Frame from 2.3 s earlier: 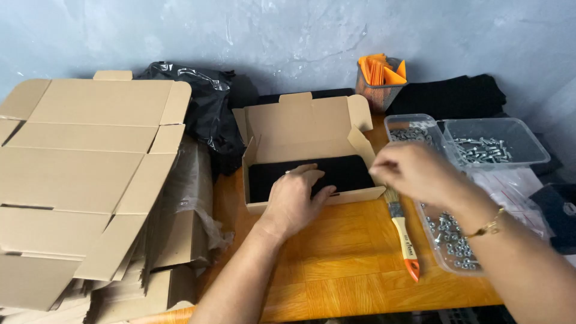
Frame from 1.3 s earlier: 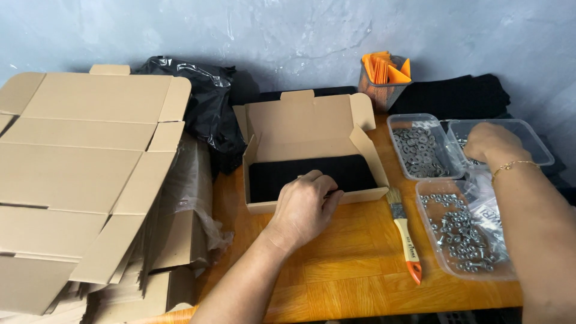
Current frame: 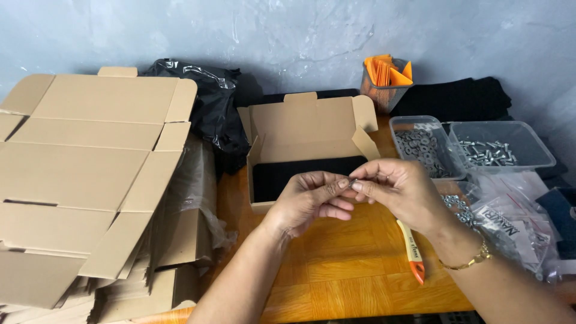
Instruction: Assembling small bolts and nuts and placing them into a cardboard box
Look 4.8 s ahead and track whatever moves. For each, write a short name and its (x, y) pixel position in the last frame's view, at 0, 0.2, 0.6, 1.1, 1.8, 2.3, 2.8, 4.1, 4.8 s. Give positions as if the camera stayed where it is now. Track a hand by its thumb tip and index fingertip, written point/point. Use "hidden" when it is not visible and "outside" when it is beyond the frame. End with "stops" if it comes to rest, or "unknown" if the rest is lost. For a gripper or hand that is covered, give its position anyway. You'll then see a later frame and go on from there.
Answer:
small silver bolt: (351, 182) (348, 182) (346, 180) (346, 180) (345, 180) (354, 186) (355, 188) (355, 192) (350, 196)
flat grey washer: hidden hidden hidden hidden hidden (395, 171) (361, 191) (356, 191) (350, 194)
left hand: (350, 182)/(353, 185) (346, 185)/(347, 183) (343, 184)/(344, 181) (342, 186)/(345, 182) (343, 186)/(344, 183) (346, 190)/(347, 187) stops
right hand: (355, 185)/(351, 176) (347, 188)/(344, 178) (422, 149)/(418, 144) (418, 162)/(416, 167) (426, 155)/(424, 154) (398, 179)/(393, 163) (370, 194)/(366, 179) (360, 193)/(363, 182) (354, 197)/(353, 187)

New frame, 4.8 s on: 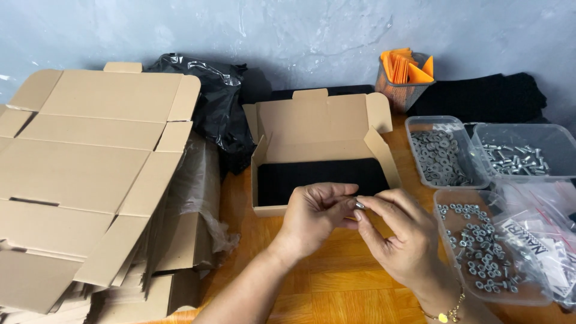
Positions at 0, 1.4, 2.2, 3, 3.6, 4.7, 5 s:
small silver bolt: (358, 204) (349, 200) (356, 203) (353, 201) (358, 208) (339, 193) (344, 194)
small silver nut: hidden hidden hidden (479, 231) (383, 220) (339, 194) (342, 194)
left hand: (355, 203)/(359, 191) (346, 197)/(357, 193) (353, 202)/(359, 195) (351, 201)/(357, 195) (354, 206)/(359, 203) (334, 194)/(341, 191) (341, 194)/(346, 197)
right hand: (361, 209)/(361, 198) (454, 233)/(442, 218) (479, 254)/(463, 235) (468, 235)/(467, 230) (378, 228)/(387, 230) (342, 197)/(336, 194) (348, 199)/(342, 190)

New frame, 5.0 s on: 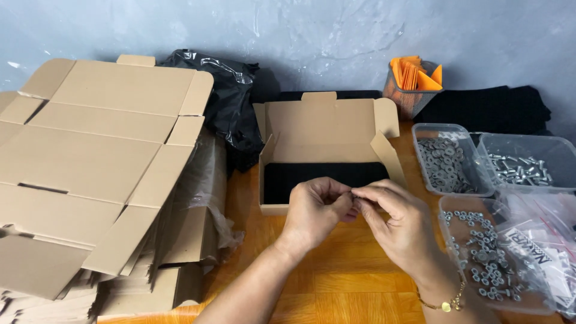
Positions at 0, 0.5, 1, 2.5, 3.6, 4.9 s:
small silver nut: (352, 195) (358, 194) (359, 194) (365, 195) (359, 198) (362, 199)
right hand: (358, 200)/(352, 191) (361, 198)/(357, 188) (360, 200)/(357, 189) (362, 201)/(364, 192) (365, 199)/(356, 186) (370, 199)/(361, 195)

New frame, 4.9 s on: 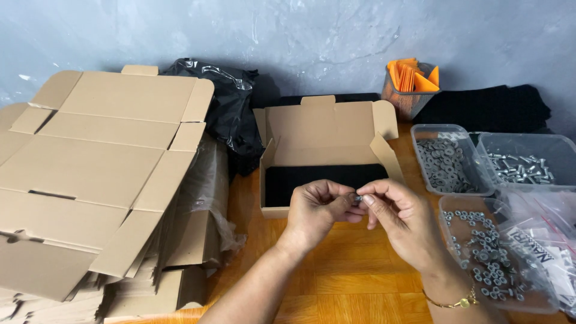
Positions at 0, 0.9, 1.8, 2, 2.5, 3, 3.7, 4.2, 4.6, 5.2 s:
left hand: (355, 195)/(359, 197) (354, 194)/(355, 196) (349, 193)/(349, 195) stops
right hand: (367, 199)/(359, 196) (365, 198)/(357, 196) (358, 202)/(353, 193) (355, 203)/(351, 194) (351, 202)/(357, 201) (354, 203)/(356, 200) (354, 203)/(358, 205) (355, 204)/(356, 195) (358, 205)/(356, 199) (352, 206)/(357, 191)

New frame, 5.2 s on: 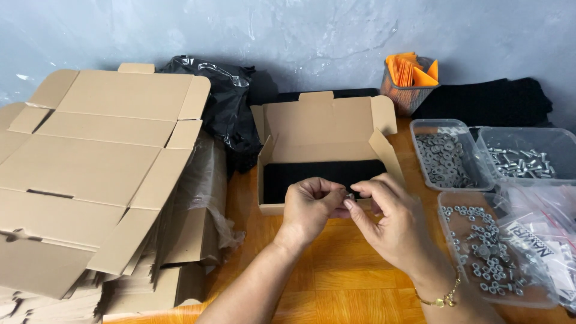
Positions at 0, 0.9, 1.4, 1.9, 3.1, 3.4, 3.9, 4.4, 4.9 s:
right hand: (349, 203)/(354, 188) (353, 201)/(355, 201) (349, 202)/(354, 192) (353, 202)/(354, 196) (350, 203)/(354, 193) (352, 203)/(355, 193) (355, 203)/(355, 198) stops

